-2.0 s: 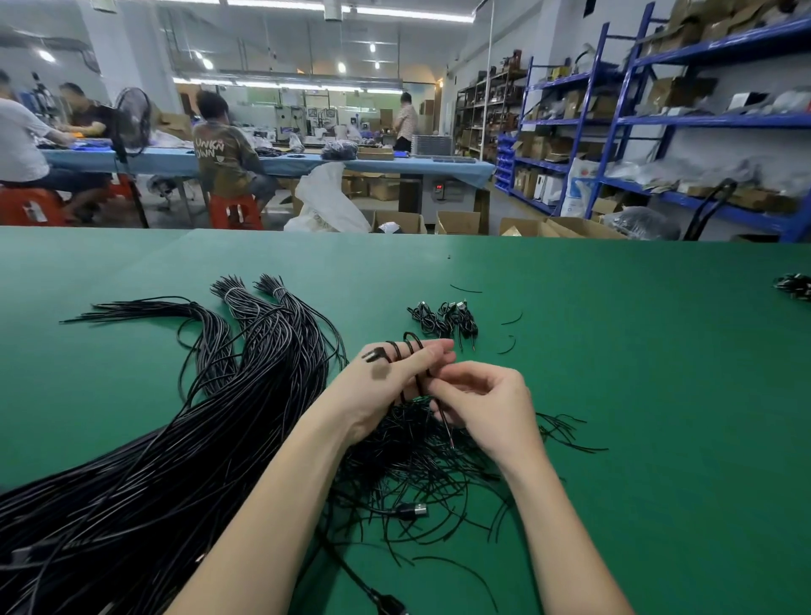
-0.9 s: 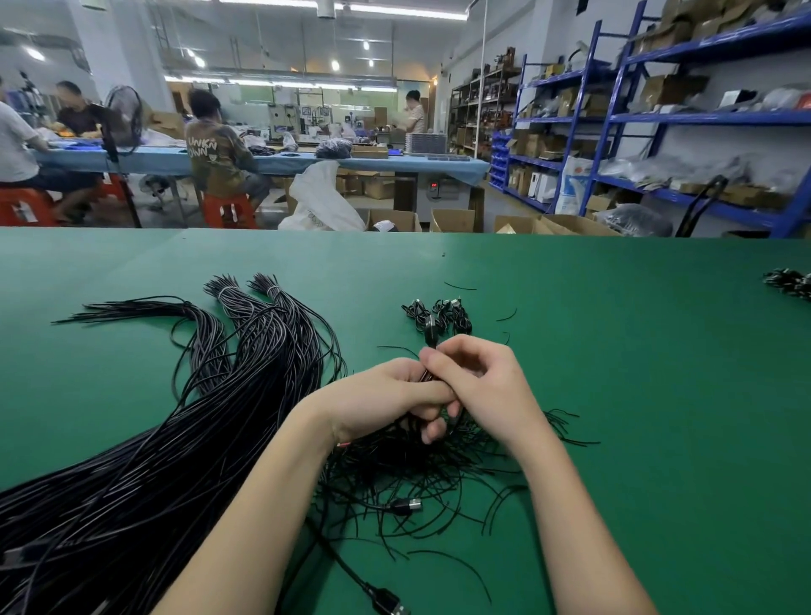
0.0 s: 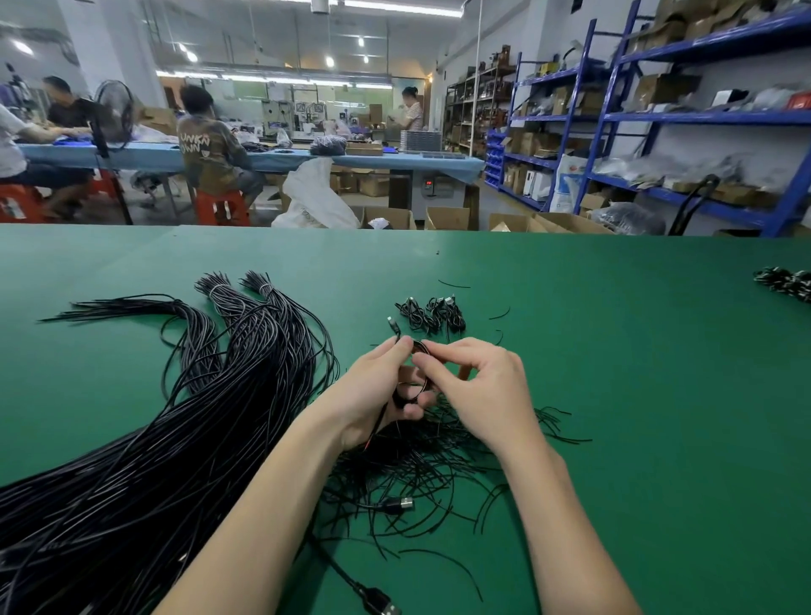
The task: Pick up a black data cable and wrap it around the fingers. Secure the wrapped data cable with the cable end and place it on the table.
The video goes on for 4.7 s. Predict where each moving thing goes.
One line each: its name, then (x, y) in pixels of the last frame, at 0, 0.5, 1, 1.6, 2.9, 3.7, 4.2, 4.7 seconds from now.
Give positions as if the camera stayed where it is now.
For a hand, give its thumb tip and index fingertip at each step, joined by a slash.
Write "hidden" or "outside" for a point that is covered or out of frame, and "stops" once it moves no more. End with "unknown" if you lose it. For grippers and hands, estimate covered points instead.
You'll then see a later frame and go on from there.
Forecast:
black USB data cable: (412, 368) (433, 372) (440, 378) (434, 374) (440, 371) (400, 346) (400, 346) (425, 348)
black twist tie: hidden hidden hidden hidden hidden (426, 434) (437, 400) (429, 361)
left hand: (413, 337)/(429, 352) (434, 347)/(445, 379) (449, 343)/(447, 400) (442, 363)/(453, 378) (438, 373)/(427, 375) (400, 348)/(402, 351) (398, 349)/(400, 350) (421, 349)/(422, 349)
right hand: (418, 351)/(416, 349) (450, 327)/(442, 347) (452, 358)/(444, 352) (445, 353)/(442, 349) (440, 339)/(447, 347) (421, 426)/(432, 431) (441, 401)/(440, 407) (430, 365)/(429, 365)

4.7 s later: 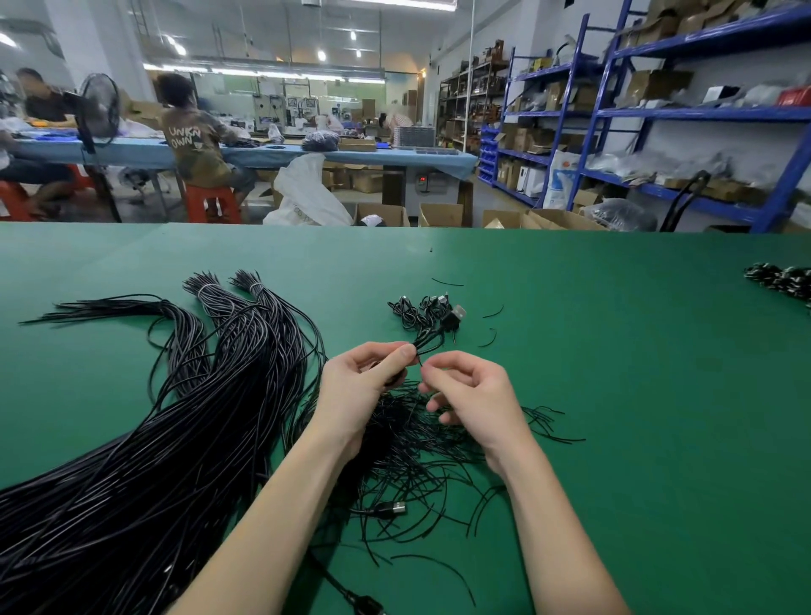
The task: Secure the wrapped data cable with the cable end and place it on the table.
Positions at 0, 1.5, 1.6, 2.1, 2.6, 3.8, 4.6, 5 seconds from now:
black USB data cable: (416, 350) (429, 379) (429, 396) (421, 390) (407, 368) (418, 357) (417, 352) (422, 350)
black twist tie: (419, 363) (417, 372) (418, 385) (416, 372) (412, 362) (426, 357) stops
left hand: (412, 351)/(412, 351) (431, 375)/(428, 372) (428, 397)/(421, 394) (419, 384)/(411, 380) (412, 370)/(407, 360) (422, 355)/(418, 356) (422, 351)/(428, 352) (425, 354)/(428, 355)
right hand: (421, 367)/(419, 368) (434, 390)/(416, 394) (422, 403)/(416, 401) (418, 375)/(416, 379) (415, 363)/(414, 370) (434, 361)/(432, 355) (429, 359)/(424, 349) (431, 359)/(424, 354)

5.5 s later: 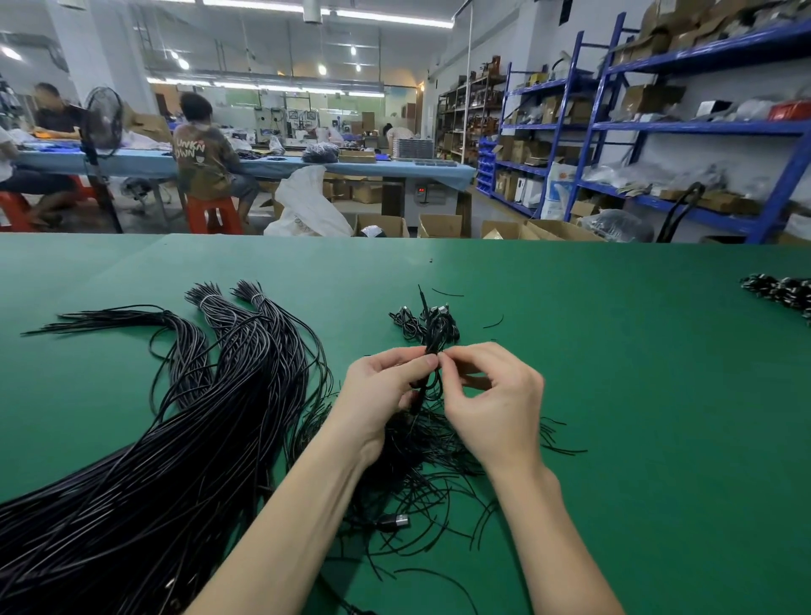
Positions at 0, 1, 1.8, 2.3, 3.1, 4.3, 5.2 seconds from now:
black USB data cable: (431, 354) (440, 372) (417, 367) (430, 381) (423, 363) (425, 360) (414, 363)
black twist tie: (437, 355) (439, 377) (419, 368) (432, 383) (423, 366) (426, 365) (417, 360)
left hand: (436, 360)/(431, 354) (436, 378)/(440, 367) (420, 371)/(424, 370) (431, 386)/(430, 369) (421, 363)/(420, 362) (423, 366)/(424, 362) (418, 362)/(419, 373)
right hand: (446, 358)/(441, 355) (440, 379)/(433, 379) (424, 370)/(421, 369) (434, 392)/(423, 387) (426, 364)/(425, 373) (422, 373)/(422, 372) (425, 365)/(422, 360)

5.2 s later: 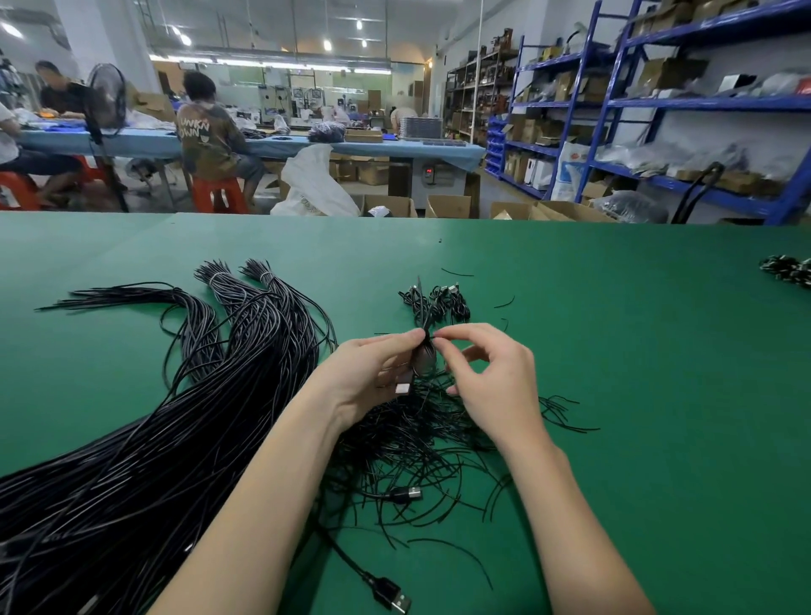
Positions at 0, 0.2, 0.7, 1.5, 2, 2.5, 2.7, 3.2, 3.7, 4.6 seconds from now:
black USB data cable: (426, 339) (430, 343) (426, 346) (444, 356) (436, 348) (436, 350) (430, 359) (443, 346) (442, 345) (437, 371)
black twist tie: (428, 336) (433, 344) (430, 344) (445, 356) (441, 343) (438, 350) (434, 356) (443, 344) (446, 342) (439, 368)
left hand: (430, 338)/(431, 349) (433, 347)/(435, 351) (430, 345)/(429, 349) (438, 353)/(439, 358) (436, 349)/(434, 356) (430, 345)/(437, 347) (429, 355)/(436, 362) (436, 345)/(442, 347) (438, 343)/(442, 349) (433, 373)/(438, 370)
right hand: (436, 341)/(434, 336) (441, 342)/(438, 346) (440, 352)/(441, 337) (447, 355)/(448, 358) (447, 348)/(446, 335) (439, 354)/(436, 360) (441, 365)/(440, 355) (447, 346)/(447, 345) (450, 349)/(449, 341) (435, 371)/(437, 357)

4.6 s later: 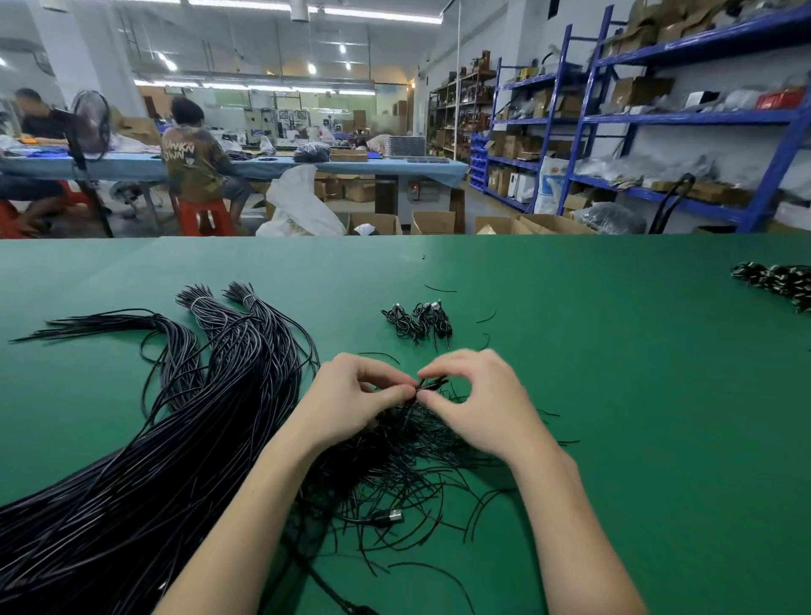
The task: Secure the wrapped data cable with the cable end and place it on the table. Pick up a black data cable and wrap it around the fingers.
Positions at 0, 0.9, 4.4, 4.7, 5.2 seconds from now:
black USB data cable: (417, 389) (410, 366) hidden hidden hidden
black twist tie: (418, 387) (409, 368) hidden hidden hidden
black USB data cable: hidden hidden (298, 353) (313, 349) (358, 343)
left hand: (413, 392)/(418, 388) (406, 369)/(406, 361) (389, 397)/(385, 398) (383, 393)/(373, 404) (392, 372)/(359, 402)
right hand: (415, 389)/(417, 376) (407, 379)/(413, 368) (303, 328)/(331, 338) (342, 329)/(333, 345) (431, 317)/(397, 323)

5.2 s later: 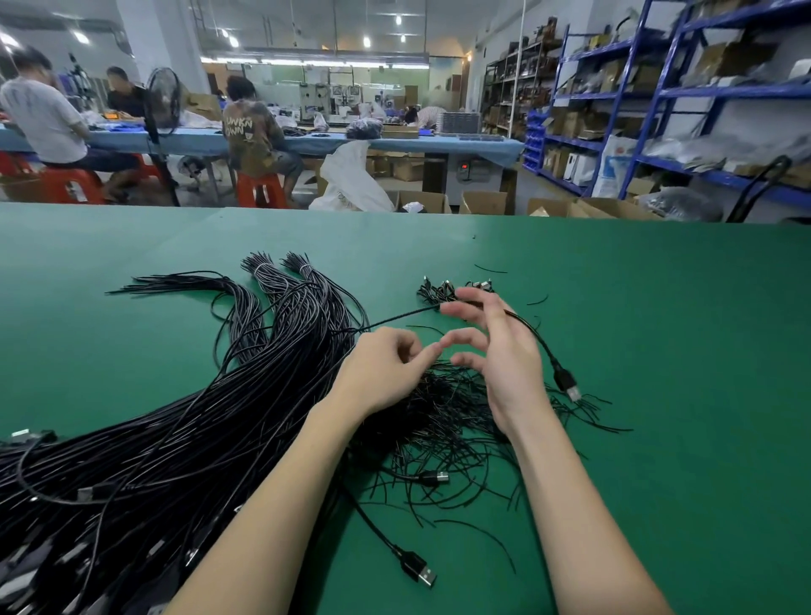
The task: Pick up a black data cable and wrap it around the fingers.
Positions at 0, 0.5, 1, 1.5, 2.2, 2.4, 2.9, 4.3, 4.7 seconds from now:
black USB data cable: (412, 313) (478, 321) (468, 361) (466, 389) (391, 365) (405, 355) (391, 360) (468, 316) (419, 333)
left hand: (442, 344)/(409, 370) (371, 342)/(362, 347) (493, 377)/(484, 408) (490, 370)/(486, 393) (356, 271)/(411, 261) (363, 265)/(418, 262) (390, 254)/(467, 292) (441, 290)/(466, 290) (414, 264)/(469, 251)
right hand: (487, 292)/(453, 296) (596, 272)/(564, 288) (482, 294)/(479, 349) (454, 311)/(433, 333) (401, 366)/(389, 377) (387, 370)/(385, 383) (407, 353)/(416, 377) (470, 301)/(445, 330) (434, 352)/(437, 378)

